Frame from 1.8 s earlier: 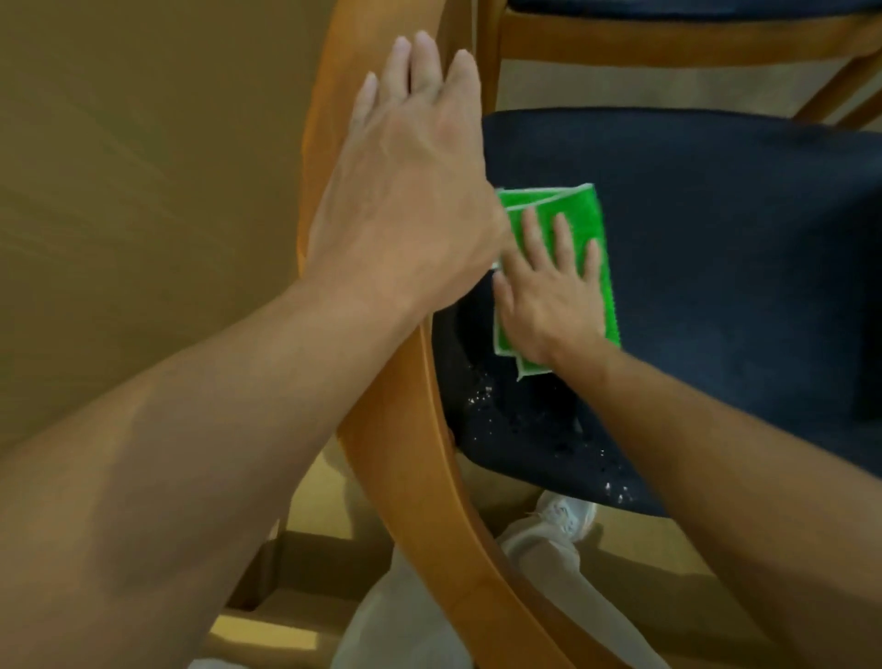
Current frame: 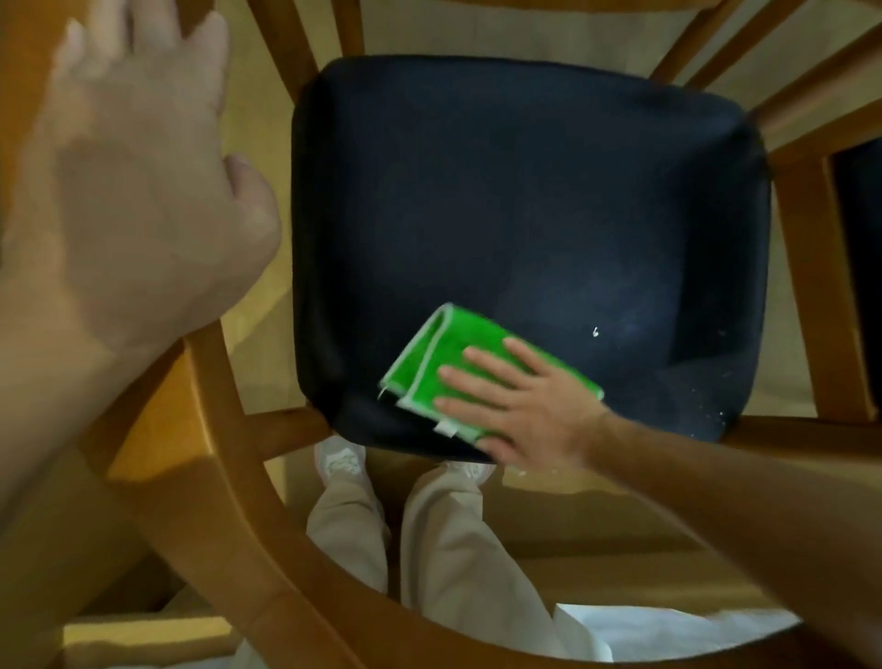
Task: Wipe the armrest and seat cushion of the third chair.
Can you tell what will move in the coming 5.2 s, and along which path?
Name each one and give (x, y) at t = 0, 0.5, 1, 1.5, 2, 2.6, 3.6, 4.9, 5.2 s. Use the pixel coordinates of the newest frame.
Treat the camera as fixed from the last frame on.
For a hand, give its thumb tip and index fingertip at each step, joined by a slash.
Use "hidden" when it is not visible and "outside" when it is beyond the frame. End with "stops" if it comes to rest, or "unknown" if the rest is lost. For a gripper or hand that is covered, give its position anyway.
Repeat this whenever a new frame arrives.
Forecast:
green cleaning cloth: hidden (467, 380) (689, 289) (665, 295) (492, 311) (406, 303) (446, 164) (679, 413) (532, 439)

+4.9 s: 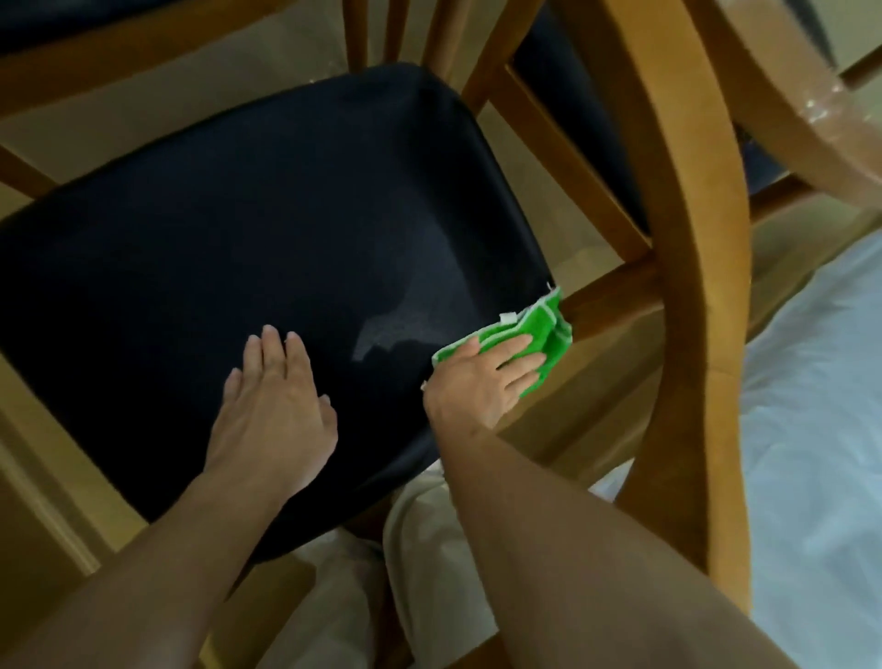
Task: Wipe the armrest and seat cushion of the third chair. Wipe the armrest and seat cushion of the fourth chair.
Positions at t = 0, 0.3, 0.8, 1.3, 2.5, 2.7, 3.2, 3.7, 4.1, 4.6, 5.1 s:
green cleaning cloth: (513, 345) (417, 445) (490, 374) outside outside outside outside outside outside outside outside
left hand: (324, 384)/(281, 321) (257, 429)/(218, 356) (293, 421)/(245, 273) (593, 147)/(505, 85) outside outside outside outside outside outside outside
right hand: (474, 343)/(524, 343) (386, 449)/(436, 435) (535, 342)/(505, 372) outside outside outside outside outside outside outside outside

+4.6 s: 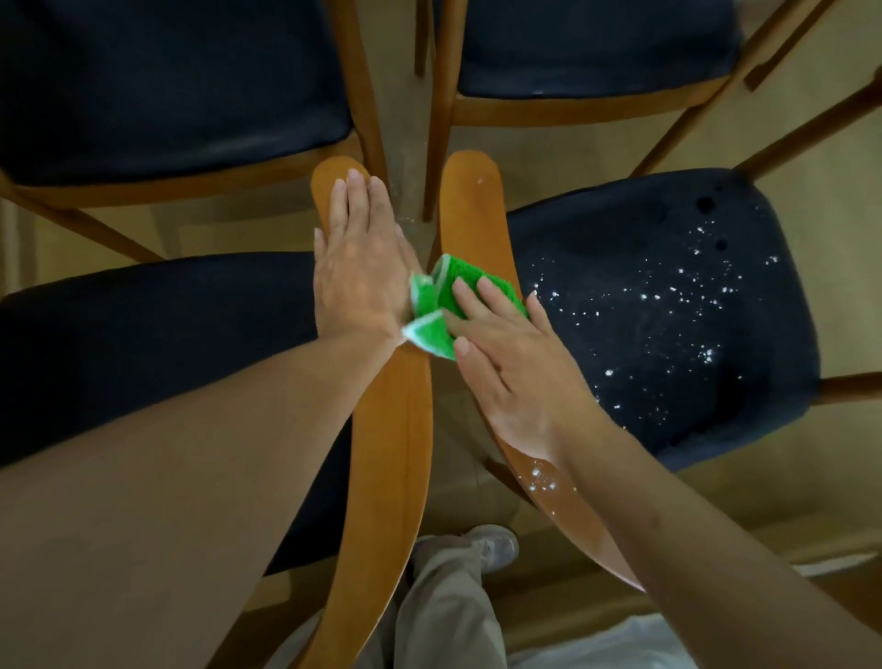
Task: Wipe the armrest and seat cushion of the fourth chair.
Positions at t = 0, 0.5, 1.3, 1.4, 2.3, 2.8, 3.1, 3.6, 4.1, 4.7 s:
green cleaning cloth: (469, 310) (490, 322) (535, 450) (548, 459) (591, 506) (509, 383) (489, 326) (485, 292) (578, 497) (709, 584)
left hand: (391, 221)/(367, 170) (397, 230)/(368, 171) (389, 225)/(365, 174) (391, 224)/(368, 174) (390, 225)/(364, 178) (396, 226)/(366, 178) (417, 229)/(370, 177) (402, 224)/(367, 179) (578, 373)/(549, 305) (631, 487)/(604, 407)
right hand: (460, 334)/(432, 307) (498, 297)/(471, 294) (564, 470)/(533, 429) (580, 482)/(547, 437) (594, 494)/(586, 433) (494, 391)/(532, 320) (475, 329)/(515, 263) (463, 289)/(497, 226) (584, 492)/(612, 457) (725, 604)/(732, 578)

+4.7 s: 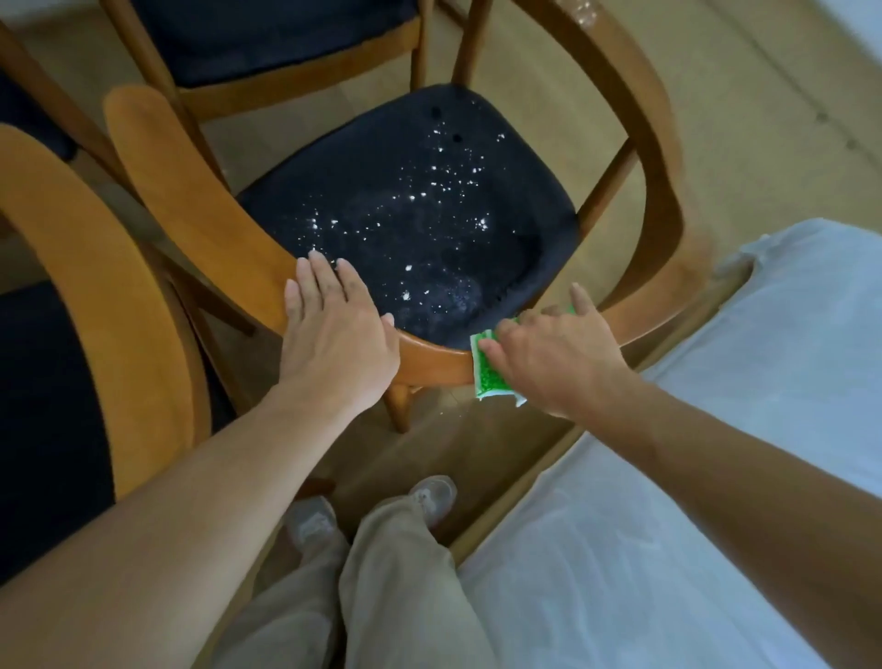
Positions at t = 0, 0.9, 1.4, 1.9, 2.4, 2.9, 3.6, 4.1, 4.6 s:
green cleaning cloth: (496, 363) (555, 325) (655, 241) (682, 219) (667, 209) (662, 144) (634, 53) (622, 75) (644, 42)
left hand: (387, 306)/(338, 253) (505, 323)/(478, 264) (590, 310)/(583, 255) (664, 271)/(668, 205) (700, 290)/(684, 217) (690, 238)/(677, 193) (638, 76)/(619, 76) (598, 34)/(563, 45) (597, 38)/(587, 25)
right hand: (507, 367)/(513, 351) (514, 360)/(530, 355) (655, 230)/(630, 220) (681, 218)/(671, 190) (653, 217)/(648, 202) (628, 168)/(644, 120) (635, 77)/(634, 32) (629, 37)/(611, 33) (662, 37)/(642, 21)

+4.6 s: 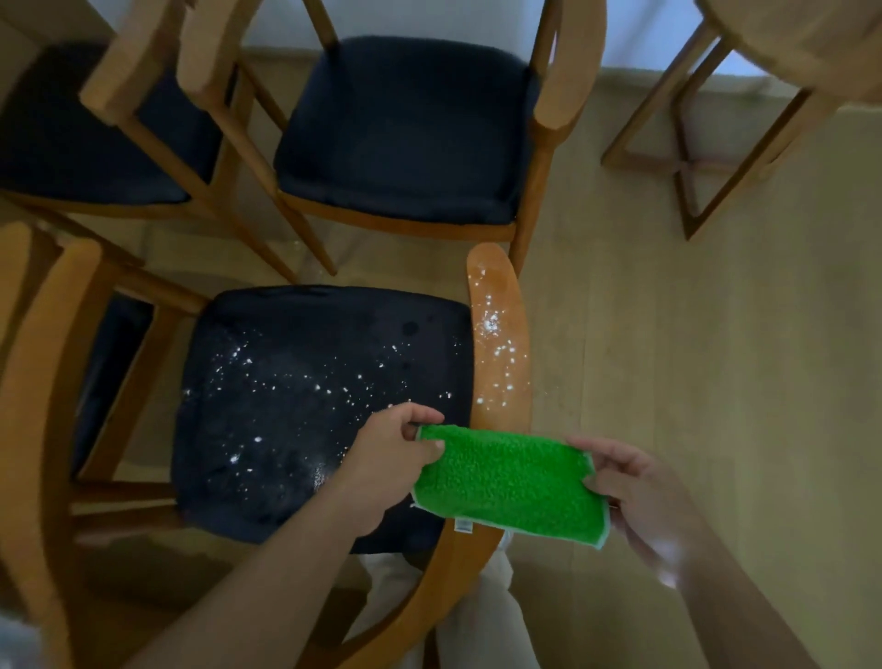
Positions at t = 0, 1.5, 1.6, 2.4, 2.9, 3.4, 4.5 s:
green cleaning cloth: (510, 483) (489, 331) (485, 308) (467, 268) (454, 253) (426, 324) (315, 393)
left hand: (436, 443)/(445, 419) (469, 356)/(468, 311) (469, 328)/(467, 288) (469, 294)/(476, 262) (460, 282)/(479, 275) (419, 362)/(428, 343) (281, 361)/(278, 357)
right hand: (582, 485)/(562, 450) (474, 325)/(503, 328) (468, 297)/(506, 290) (466, 266)/(488, 236) (457, 243)/(467, 245) (393, 327)/(396, 325) (332, 379)/(338, 393)

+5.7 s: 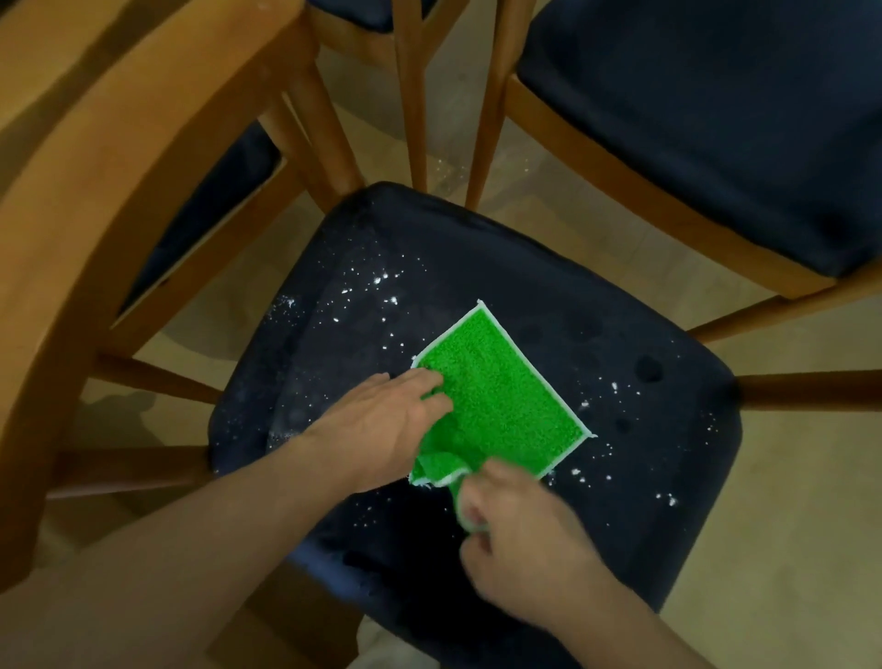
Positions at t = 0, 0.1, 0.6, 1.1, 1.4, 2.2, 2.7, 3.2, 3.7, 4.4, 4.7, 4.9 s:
green cleaning cloth: (496, 400) (486, 423) (503, 378) (373, 400) (437, 298) (389, 263) (317, 452) (283, 436) (448, 304) (463, 287) (328, 376) (386, 296)
left hand: (410, 424)/(457, 392) (407, 427)/(463, 377) (391, 391)/(407, 315) (219, 259)/(212, 148) (169, 203)/(126, 78) (161, 195)/(133, 96) (161, 196)/(128, 88) (158, 189)/(123, 79) (131, 210)/(110, 115) (303, 520)/(250, 418) (290, 506)/(257, 423) (283, 501)/(247, 417)
right hand: (474, 532)/(475, 527) (440, 596)/(427, 589) (445, 353)/(491, 303) (291, 417)/(318, 354) (384, 283)/(407, 227) (330, 241)/(357, 204) (257, 475)/(246, 431) (223, 485)/(222, 426) (394, 307)/(404, 253) (407, 269)/(430, 221) (266, 400)/(249, 349) (336, 299)/(324, 250)

